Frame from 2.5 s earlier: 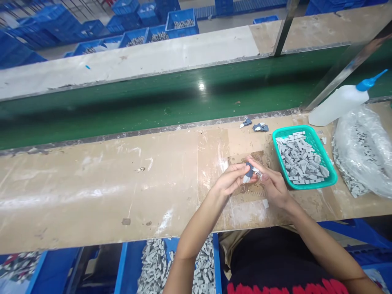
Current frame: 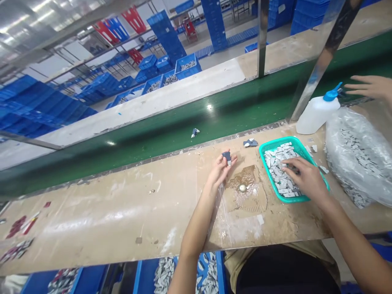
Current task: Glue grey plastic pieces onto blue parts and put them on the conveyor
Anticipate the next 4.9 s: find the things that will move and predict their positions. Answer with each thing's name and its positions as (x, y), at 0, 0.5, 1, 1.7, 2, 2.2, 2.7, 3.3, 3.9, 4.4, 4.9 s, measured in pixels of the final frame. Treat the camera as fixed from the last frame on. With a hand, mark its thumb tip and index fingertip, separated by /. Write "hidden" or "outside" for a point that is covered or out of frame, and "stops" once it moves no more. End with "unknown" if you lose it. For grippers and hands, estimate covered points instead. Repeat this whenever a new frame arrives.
blue plastic part: (227, 156) (234, 171) (239, 187) (217, 171) (220, 170) (221, 171) (219, 173) (217, 170) (231, 182) (233, 182) (235, 181)
small grey plastic piece: hidden (287, 167) (256, 187) (240, 184) (239, 186) (239, 187) (238, 185) (239, 184) (234, 180) (236, 178) (237, 178)
left hand: (230, 157)/(230, 152) (237, 175)/(237, 166) (252, 190)/(253, 186) (219, 168)/(224, 162) (222, 167)/(227, 162) (218, 166)/(225, 160) (222, 169)/(223, 169) (222, 173)/(223, 164) (239, 189)/(240, 173) (240, 185)/(239, 171) (239, 182)/(241, 170)
right hand: (284, 166)/(280, 164) (287, 166)/(284, 161) (256, 189)/(255, 185) (243, 188)/(241, 183) (242, 190)/(239, 186) (242, 191)/(239, 186) (244, 188)/(238, 184) (246, 188)/(239, 183) (244, 184)/(232, 179) stops

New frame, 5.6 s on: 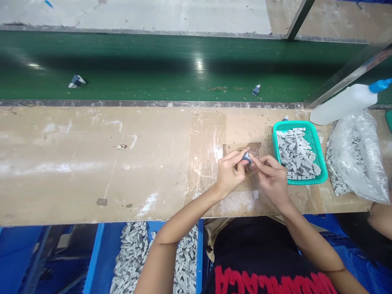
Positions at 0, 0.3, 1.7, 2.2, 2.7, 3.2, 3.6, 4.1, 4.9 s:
blue plastic part: (246, 158) (244, 157) (340, 165) hidden hidden hidden hidden hidden hidden
blue plastic part: (256, 90) (256, 90) (256, 90) (227, 81) (232, 99) (237, 116) (241, 131) stops
blue plastic part: (285, 119) (285, 119) (285, 119) (285, 119) (284, 117) (261, 107) (249, 111) (247, 145) (228, 138)
small grey plastic piece: hidden hidden hidden hidden hidden hidden (298, 149) (285, 157) (246, 160)
left hand: (244, 159)/(252, 149) (247, 156)/(250, 156) (260, 125)/(254, 124) (227, 88)/(227, 83) (281, 120)/(288, 121) (261, 110)/(257, 115) (253, 116)/(241, 114) (248, 151)/(248, 142) (233, 140)/(232, 139)
right hand: (256, 164)/(246, 156) (251, 160)/(244, 153) (338, 169)/(350, 156) unknown

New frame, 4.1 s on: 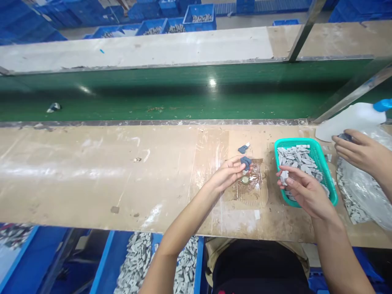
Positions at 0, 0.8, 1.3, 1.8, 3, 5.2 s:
blue plastic part: (246, 163) (226, 157) (229, 154) (224, 158) (235, 175) (222, 108)
white glue bottle with blue nozzle: (349, 121) (349, 121) (349, 121) (349, 121) (349, 121) (211, 176)
small grey plastic piece: (284, 176) (246, 177) (241, 179) (245, 176) (246, 172) hidden
left hand: (246, 168)/(247, 159) (232, 158)/(232, 156) (232, 153)/(235, 151) (231, 158)/(231, 156) (249, 180)/(247, 171) (219, 182)/(215, 172)
right hand: (284, 178)/(277, 168) (249, 182)/(247, 177) (245, 184)/(242, 183) (250, 185)/(243, 179) (253, 183)/(243, 174) (339, 211)/(335, 203)

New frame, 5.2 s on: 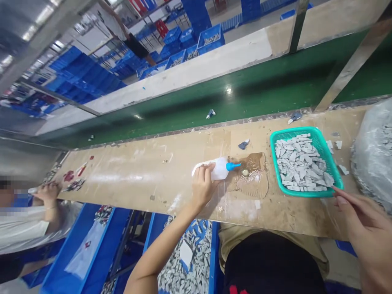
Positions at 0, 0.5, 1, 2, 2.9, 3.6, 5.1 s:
blue plastic part: (295, 118) (295, 118) (295, 118) (295, 118) (297, 113) (246, 138) (218, 151)
white glue bottle with blue nozzle: (213, 169) (210, 170) (207, 169) (269, 128) (343, 106) stops
small grey plastic piece: hidden hidden hidden hidden (331, 174) (300, 168) (241, 168)
left hand: (219, 174)/(215, 165) (216, 177)/(223, 169) (215, 178)/(227, 175) (285, 146)/(263, 122) (303, 123)/(294, 112) (250, 139)/(254, 134) (223, 152)/(224, 149)

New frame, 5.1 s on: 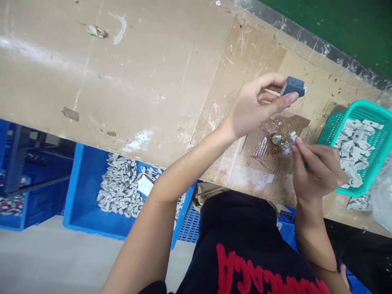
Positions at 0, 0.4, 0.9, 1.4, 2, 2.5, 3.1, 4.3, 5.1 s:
blue plastic part: (294, 95) (294, 95) (294, 95) (294, 95) (294, 95) (294, 95) (294, 95) (301, 114) (299, 123)
blue plastic part: (294, 87) (304, 93) (357, 115) hidden hidden (338, 63) outside hidden hidden
small grey plastic piece: (293, 137) (285, 138) (333, 129) (309, 131) (295, 133) hidden hidden hidden hidden
left hand: (296, 96)/(299, 90) (304, 106)/(298, 101) (297, 134)/(298, 123) (300, 145)/(303, 135) (288, 142)/(294, 138) (299, 72)/(299, 61) outside (310, 126)/(301, 112) (327, 130)/(318, 115)
right hand: (290, 148)/(290, 138) (289, 148)/(285, 141) (330, 143)/(358, 128) (316, 145)/(327, 129) (303, 151)/(295, 134) (368, 167)/(360, 151) (365, 201)/(352, 187) (338, 143)/(330, 138) (332, 129)/(334, 128)

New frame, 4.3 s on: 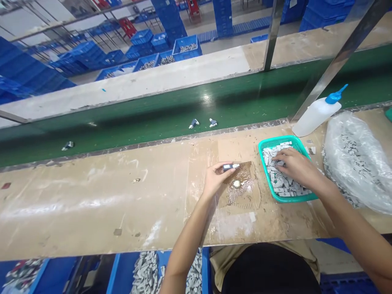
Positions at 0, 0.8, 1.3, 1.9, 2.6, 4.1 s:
blue plastic part: (230, 167) (223, 175) (231, 183) (235, 184) (218, 167) (234, 183)
small grey plastic piece: hidden hidden (261, 174) (249, 186) (234, 183) (235, 180)
left hand: (236, 170)/(233, 164) (233, 173)/(234, 165) (244, 181)/(243, 174) (248, 190)/(247, 179) (216, 167)/(221, 158) (238, 188)/(236, 180)
right hand: (277, 163)/(271, 162) (264, 158)/(267, 156) (267, 169)/(262, 171) (249, 191)/(250, 187) (239, 187)/(235, 185) (244, 186)/(233, 180)

